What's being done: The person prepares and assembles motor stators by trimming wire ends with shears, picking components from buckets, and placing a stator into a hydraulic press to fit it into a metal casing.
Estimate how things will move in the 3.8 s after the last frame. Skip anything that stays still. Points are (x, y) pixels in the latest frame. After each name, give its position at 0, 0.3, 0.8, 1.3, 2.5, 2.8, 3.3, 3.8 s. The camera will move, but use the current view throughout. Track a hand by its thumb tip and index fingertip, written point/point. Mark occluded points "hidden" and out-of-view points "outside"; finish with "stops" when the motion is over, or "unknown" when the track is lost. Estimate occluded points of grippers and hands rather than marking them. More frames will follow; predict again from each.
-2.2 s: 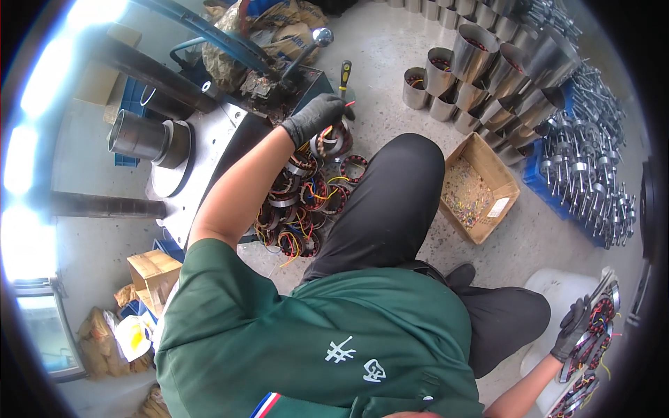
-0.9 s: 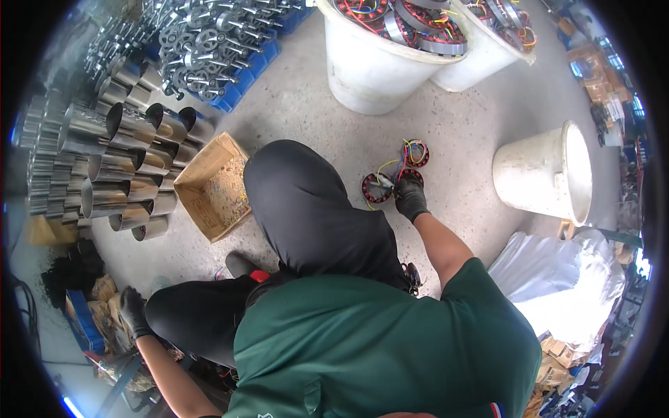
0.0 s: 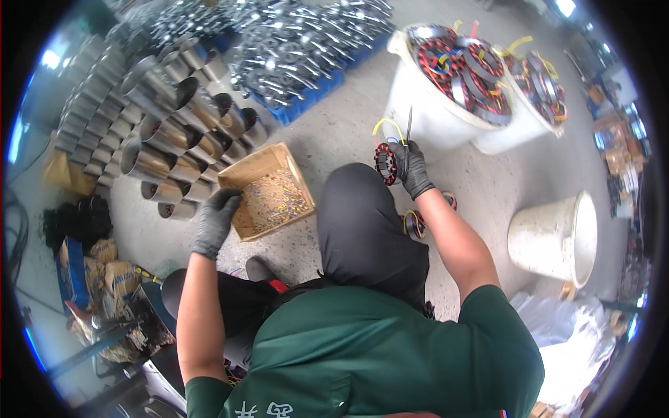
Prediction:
black-handled metal shears: (407, 144) (331, 71) (274, 150) (286, 185) (284, 166) (268, 188) (259, 188) (262, 193)
ring stator with colored wires: (390, 164) (303, 117) (242, 180) (260, 164) (225, 229) (227, 221) (236, 231) (231, 240)
left hand: (234, 202)/(236, 197) (252, 164)/(265, 155) (220, 172)/(227, 165) (234, 172)/(232, 170) (208, 179)/(215, 176) (199, 189)/(203, 185) (216, 193)/(224, 189) (215, 196)/(222, 194)
right hand: (393, 140)/(383, 144) (311, 85)/(301, 86) (260, 165)/(269, 160) (254, 171)/(250, 180) (275, 177)/(278, 172) (263, 194)/(260, 189) (251, 189)/(255, 195) (258, 212)/(255, 197)

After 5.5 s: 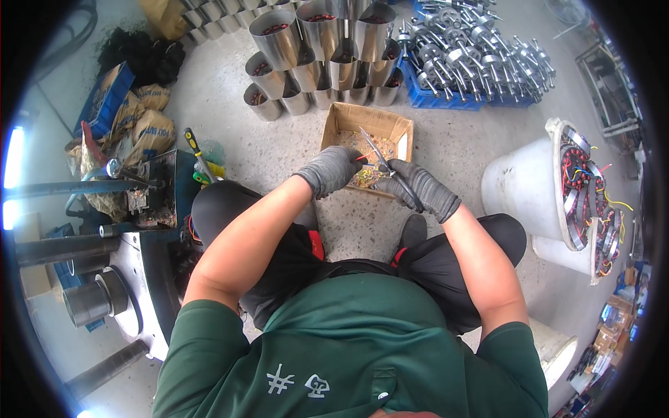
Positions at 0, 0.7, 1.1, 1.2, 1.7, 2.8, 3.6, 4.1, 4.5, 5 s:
black-handled metal shears: (389, 170) (398, 171) (396, 171) (402, 165) (458, 130) hidden (468, 251) (518, 115) (468, 126) (424, 124)
ring stator with colored wires: (325, 190) (325, 192) (323, 191) (325, 187) (219, 156) hidden hidden hidden hidden hidden
ring stator with colored wires: hidden hidden hidden hidden hidden hidden (454, 258) (481, 132) (411, 126) (402, 136)
left hand: (364, 165)/(359, 161) (362, 167)/(358, 163) (364, 167)/(357, 164) (362, 156)/(353, 153) (219, 122)/(226, 121) (250, 239)/(255, 238) (307, 85)/(312, 76) (416, 128)/(418, 125) (389, 104)/(400, 112) (380, 101)/(391, 113)
right hand: (382, 181)/(382, 180) (390, 166)/(388, 173) (385, 180)/(385, 182) (391, 173)/(391, 172) (443, 137)/(439, 121) (497, 246)/(500, 243) (461, 251)/(468, 249) (507, 115)/(506, 112) (450, 113)/(444, 113) (418, 121)/(404, 119)

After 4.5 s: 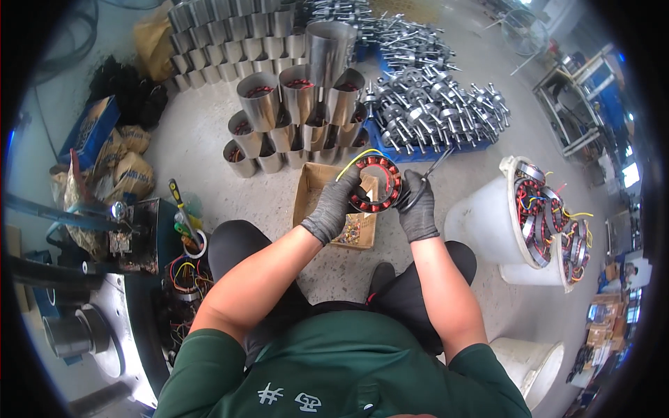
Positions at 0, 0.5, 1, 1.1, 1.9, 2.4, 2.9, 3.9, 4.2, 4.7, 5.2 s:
black-handled metal shears: (424, 179) (385, 181) (394, 223) (393, 225) (396, 223) (403, 222) (381, 226) (375, 208) (370, 224) (363, 218) (368, 217)
ring stator with colored wires: (374, 184) (367, 194) (379, 193) (376, 195) (384, 191) (385, 189) (373, 197) (333, 216) (339, 207) (327, 217) (333, 218)
left hand: (355, 166)/(365, 172) (348, 165)/(357, 175) (370, 197)/(347, 190) (370, 195)/(350, 186) (359, 192)/(357, 178) (364, 179)/(365, 179) (357, 164)/(365, 171) (343, 193)/(345, 194) (340, 189)/(343, 189) (342, 197)/(342, 196) (345, 199)/(344, 204)
right hand: (407, 169)/(402, 170) (380, 179)/(368, 178) (376, 196)/(366, 195) (376, 196)/(364, 195) (387, 189)/(374, 196) (389, 191)/(367, 193) (380, 201)/(371, 206) (368, 208)/(365, 218) (362, 225)/(360, 224) (353, 226)/(350, 217) (359, 228)/(356, 225)

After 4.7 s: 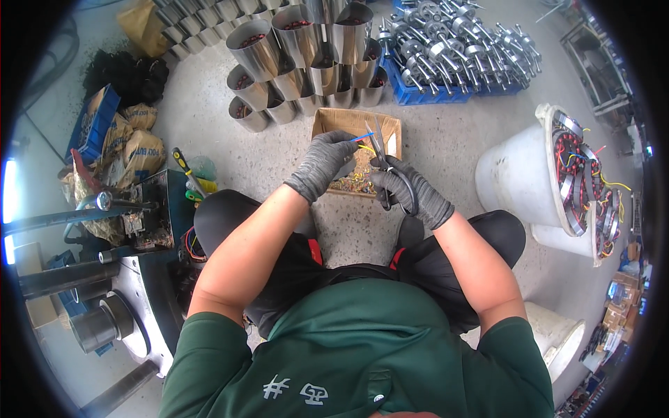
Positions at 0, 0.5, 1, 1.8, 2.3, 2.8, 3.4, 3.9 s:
black-handled metal shears: (385, 167) (389, 166) (459, 147) (536, 230) (478, 272) (451, 253) (488, 136) (417, 169)
ring stator with colored wires: (343, 167) (350, 168) (283, 147) (212, 240) hidden hidden hidden hidden
ring stator with colored wires: hidden hidden hidden hidden (439, 255) (436, 256) (474, 125) (389, 140)
left hand: (358, 144)/(359, 142) (362, 146)/(362, 151) (280, 123)/(284, 120) (223, 233)/(222, 231) (199, 213)/(205, 211) (208, 131)/(212, 126) (374, 142)/(373, 135) (388, 132)/(370, 109)
right hand: (372, 177)/(370, 167) (380, 179)/(377, 175) (440, 150)/(437, 131) (534, 213)/(532, 212) (468, 279)/(474, 277) (443, 258)/(447, 258) (483, 131)/(473, 138) (397, 144)/(385, 153)

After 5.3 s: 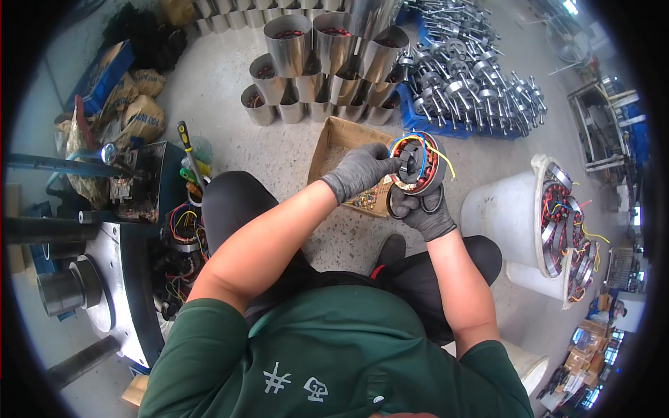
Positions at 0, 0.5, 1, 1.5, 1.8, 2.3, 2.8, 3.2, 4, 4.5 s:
black-handled metal shears: (423, 201) (420, 208) (420, 211) (406, 219) (409, 213) (413, 213) (413, 193) (403, 210) (425, 213) (412, 191)
ring stator with colored wires: (415, 163) (413, 173) (413, 172) (403, 185) (410, 174) (407, 179) (407, 166) (403, 172) (421, 173) (359, 183)
left hand: (400, 165)/(386, 162) (404, 164)/(381, 167) (409, 162)/(399, 133) (397, 168)/(411, 154) (408, 158)/(403, 154) (413, 163)/(407, 159) (412, 172)/(409, 148) (355, 110)/(357, 113) (400, 135)/(398, 116) (388, 151)/(387, 145)
right hand: (420, 161)/(404, 169) (411, 178)/(399, 182) (412, 176)/(403, 182) (395, 187)/(381, 193) (400, 177)/(392, 185) (398, 172)/(388, 179) (403, 166)/(391, 171) (402, 177)/(396, 177) (416, 188)/(408, 183) (407, 174)/(403, 173)

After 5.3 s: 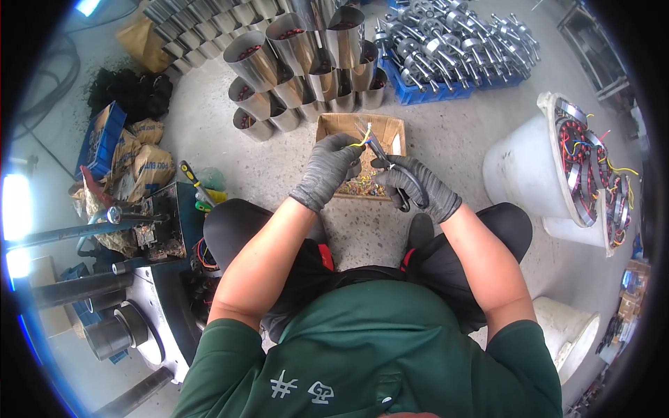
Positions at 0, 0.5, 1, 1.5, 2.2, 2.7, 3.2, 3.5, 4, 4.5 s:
black-handled metal shears: (386, 163) (392, 161) (397, 161) (472, 136) (566, 205) (504, 276) (489, 243) (474, 241) hidden hidden
ring stator with colored wires: (351, 169) (352, 169) (353, 186) (260, 156) hidden hidden hidden hidden hidden hidden
ring stator with colored wires: hidden hidden hidden hidden hidden (499, 258) (495, 255) (482, 253) hidden hidden
left hand: (360, 146)/(361, 147) (355, 150)/(358, 149) (356, 167)/(358, 173) (234, 123)/(246, 116) (187, 226)/(189, 224) (192, 211)/(195, 210) (238, 115)/(242, 107) (324, 144)/(328, 137) (347, 167)/(351, 160) (375, 176)/(376, 165)
right hand: (381, 177)/(373, 169) (382, 174)/(375, 164) (385, 173)/(386, 175) (449, 136)/(438, 119) (551, 194)/(554, 178) (497, 271)/(501, 276) (486, 251)/(488, 248) (473, 246)/(475, 245) (464, 235)/(466, 232) (487, 187)/(490, 188)

